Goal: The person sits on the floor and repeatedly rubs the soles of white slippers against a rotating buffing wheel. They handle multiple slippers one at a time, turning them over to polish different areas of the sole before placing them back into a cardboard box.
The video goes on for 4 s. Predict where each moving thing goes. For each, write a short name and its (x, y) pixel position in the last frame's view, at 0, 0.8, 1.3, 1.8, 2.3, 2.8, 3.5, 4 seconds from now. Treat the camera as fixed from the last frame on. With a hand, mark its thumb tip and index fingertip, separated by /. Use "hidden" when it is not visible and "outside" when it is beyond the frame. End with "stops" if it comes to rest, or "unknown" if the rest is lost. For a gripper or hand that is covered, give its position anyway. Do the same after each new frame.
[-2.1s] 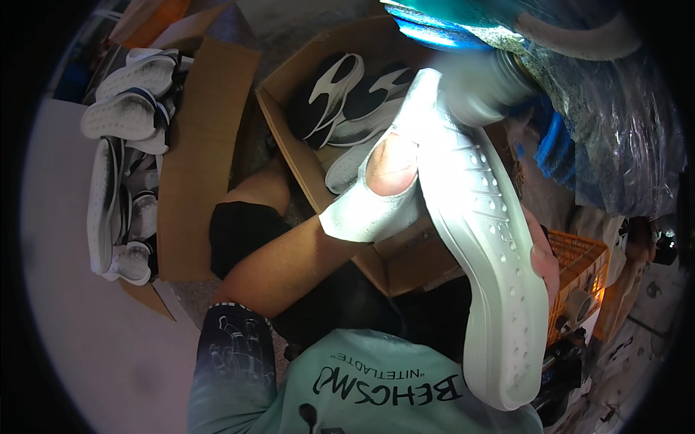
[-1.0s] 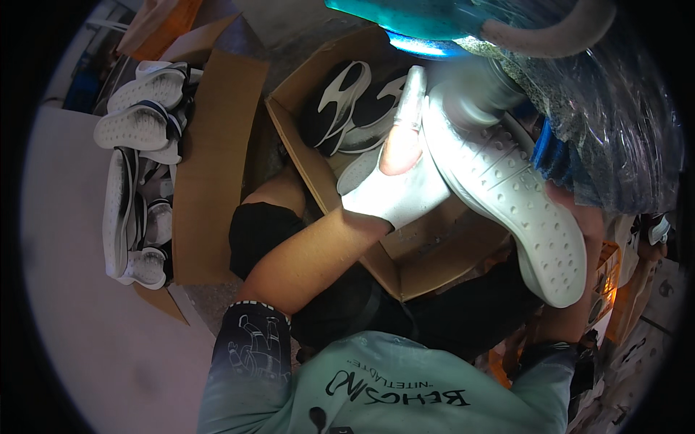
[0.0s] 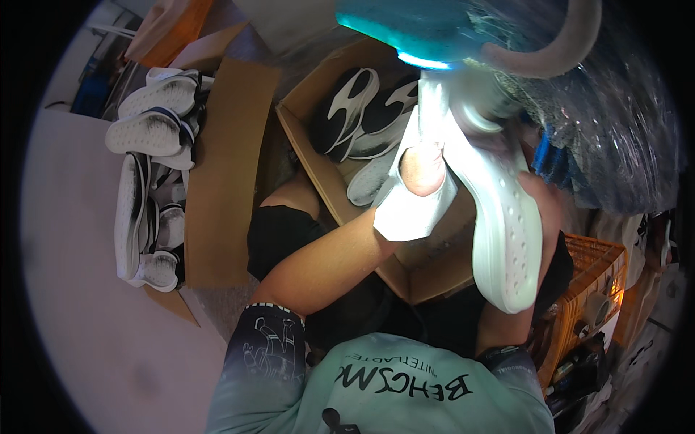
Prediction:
white slipper sole: (495, 201) (470, 132) (482, 200) (476, 168) (449, 105) (422, 86) (427, 202) (407, 133)
left hand: (440, 106)/(462, 87) (431, 87)/(441, 59) (444, 122)/(464, 89) (459, 100)/(457, 80) (404, 46)/(405, 45) (380, 36)/(390, 34) (333, 101)/(385, 91) (411, 145)/(405, 121)
right hand: (525, 195)/(507, 168) (543, 97)/(530, 77) (512, 283)/(527, 243) (508, 253)/(519, 194) (504, 164)/(497, 122) (475, 149)/(475, 108) (513, 289)/(506, 235) (459, 206)/(464, 173)

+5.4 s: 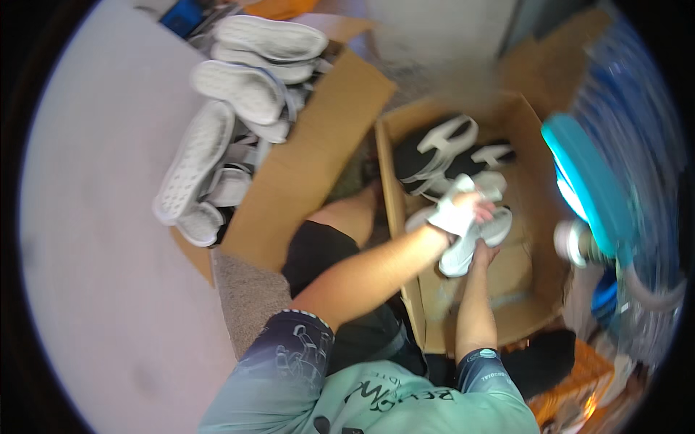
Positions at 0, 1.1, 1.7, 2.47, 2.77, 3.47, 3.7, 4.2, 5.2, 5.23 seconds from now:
white slipper sole with black tread: (469, 241) (525, 357) (525, 317) (555, 318) (552, 315) (548, 257) (551, 235) (558, 279) (546, 212) (545, 209)
left hand: (484, 193)/(485, 190) (533, 269)/(563, 222) (521, 226)/(560, 200) (551, 202)/(587, 225) (551, 201)/(582, 226) (546, 218)/(544, 147) (557, 221)/(562, 158) (554, 237)/(565, 203) (546, 153)/(563, 144) (543, 147)/(560, 139)
right hand: (476, 237)/(488, 239) (569, 365)/(549, 314) (554, 337)/(547, 282) (581, 324)/(592, 294) (572, 318)/(579, 284) (591, 246)/(585, 207) (608, 234)/(604, 198) (551, 349)/(573, 327) (578, 288)/(570, 256) (573, 283)/(568, 251)

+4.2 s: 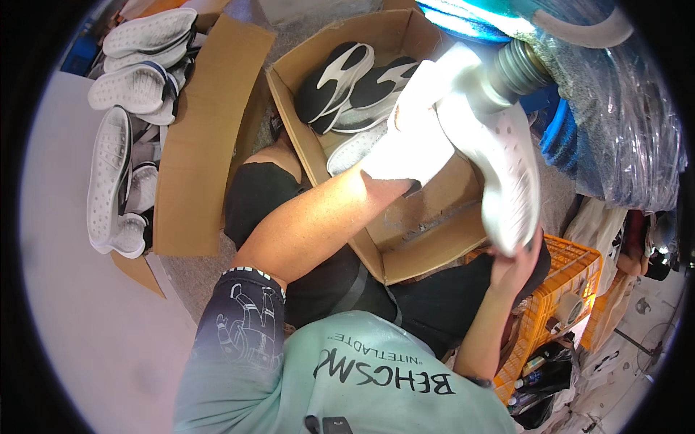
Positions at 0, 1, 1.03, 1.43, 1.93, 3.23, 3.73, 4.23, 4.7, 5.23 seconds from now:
white slipper sole with black tread: (497, 152) (451, 79) (449, 77) (425, 54) (451, 127) hidden (100, 160) hidden hidden hidden
white slipper sole with black tread: (355, 151) (355, 151) (355, 151) (355, 151) (355, 151) (355, 151) (355, 151) (355, 151) (441, 196) (443, 195)
left hand: (471, 99)/(471, 63) (433, 26)/(452, 15) (429, 22)/(448, 12) (400, 13)/(403, 12) (429, 102)/(436, 104) (46, 182)/(37, 172) (99, 198)/(99, 192) (276, 64)/(295, 62) (451, 186)/(478, 153) (398, 70)/(425, 87)
right hand: (523, 238)/(539, 212) (526, 155)/(503, 126) (517, 150)/(498, 121) (478, 129)/(472, 97) (488, 239)/(506, 185) (409, 197)/(412, 177) (393, 193)/(395, 175) (363, 163)/(361, 171) (475, 185)/(482, 162) (474, 194)/(458, 149)

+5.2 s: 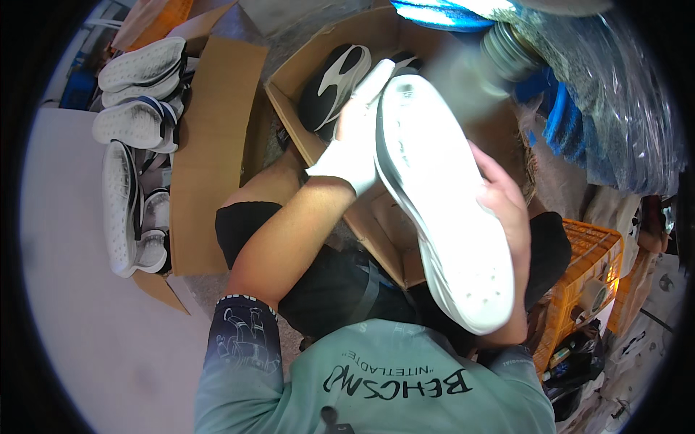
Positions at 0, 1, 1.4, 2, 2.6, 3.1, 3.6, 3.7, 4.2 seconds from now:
white slipper sole with black tread: (445, 201) (496, 225) (479, 188) (530, 184) (505, 180) (471, 122) (497, 100) (506, 118) (471, 162)
left hand: (388, 72)/(419, 85) (439, 90)/(470, 70) (397, 59)/(454, 58) (441, 67)/(505, 69) (431, 57)/(483, 66) (442, 72)/(417, 16) (472, 83)/(469, 54) (468, 85)/(465, 52) (446, 79)/(458, 59)
right hand: (482, 193)/(462, 145) (560, 231)/(505, 169) (535, 194)/(490, 142) (564, 183)/(568, 145) (524, 162)/(508, 120) (506, 82)/(506, 64) (562, 130)/(568, 119) (568, 180)/(577, 162) (493, 274)/(506, 213)

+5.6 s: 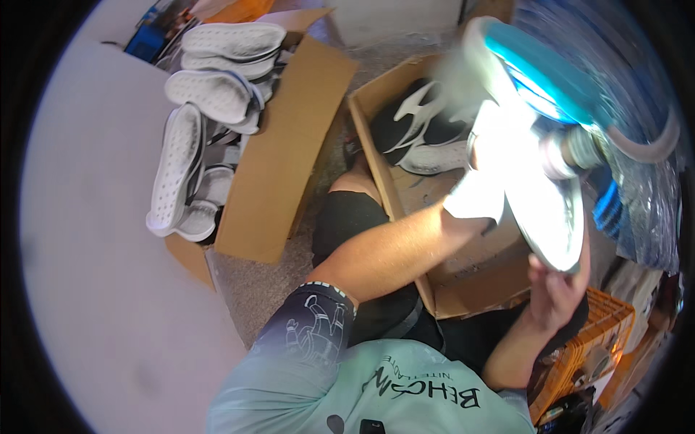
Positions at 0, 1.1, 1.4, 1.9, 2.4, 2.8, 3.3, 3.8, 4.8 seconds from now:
white slipper sole with black tread: (527, 157) (471, 173) (244, 86) (202, 96) stops
white slipper sole with black tread: (409, 115) (409, 115) (409, 115) (409, 115) (416, 103) (440, 153) (541, 254) (489, 250) (553, 277)
bunch of black and white soles: hidden hidden hidden (395, 126) (425, 117) (431, 132) (474, 254) (483, 259) (483, 259)
left hand: (515, 128)/(519, 122) (466, 164)/(469, 147) (218, 89)/(214, 80) (383, 48)/(373, 44) (431, 96)/(414, 100) (450, 143)/(438, 137) (475, 244)/(490, 231) (497, 183)/(499, 169) (534, 164)/(557, 152)
right hand: (557, 271)/(572, 205) (492, 251)/(504, 213) (466, 222)/(462, 203) (468, 186)/(473, 184) (471, 155)/(473, 158) (480, 166)/(478, 168) (558, 252)/(564, 242) (512, 252)/(532, 223) (604, 280)/(562, 243)

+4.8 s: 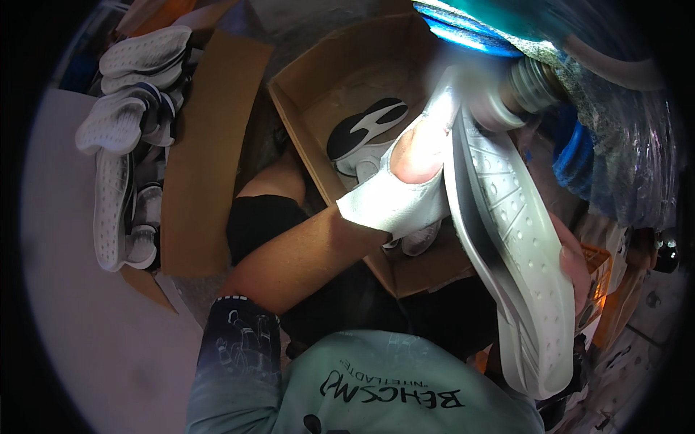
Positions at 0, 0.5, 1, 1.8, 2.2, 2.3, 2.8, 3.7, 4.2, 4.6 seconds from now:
white slipper sole with black tread: (513, 250) (498, 239) (510, 202) (511, 210) (494, 201) (483, 181) (477, 116) (470, 191) (472, 108) (432, 73)
left hand: (468, 117)/(499, 102) (433, 69)/(500, 82) (423, 67)/(497, 77) (452, 72)/(525, 101) (453, 92)/(479, 79) (450, 92)/(461, 75) (483, 102)/(462, 48) (475, 122)/(475, 94) (448, 46)/(454, 31) (411, 18)/(417, 18)
right hand: (578, 244)/(519, 204) (565, 252)/(508, 195) (549, 202)/(552, 159) (548, 215)/(542, 169) (518, 183)/(506, 151) (508, 172)/(495, 143) (529, 97)/(518, 83) (497, 303)/(506, 236) (531, 177)/(510, 143) (488, 140)/(486, 100)

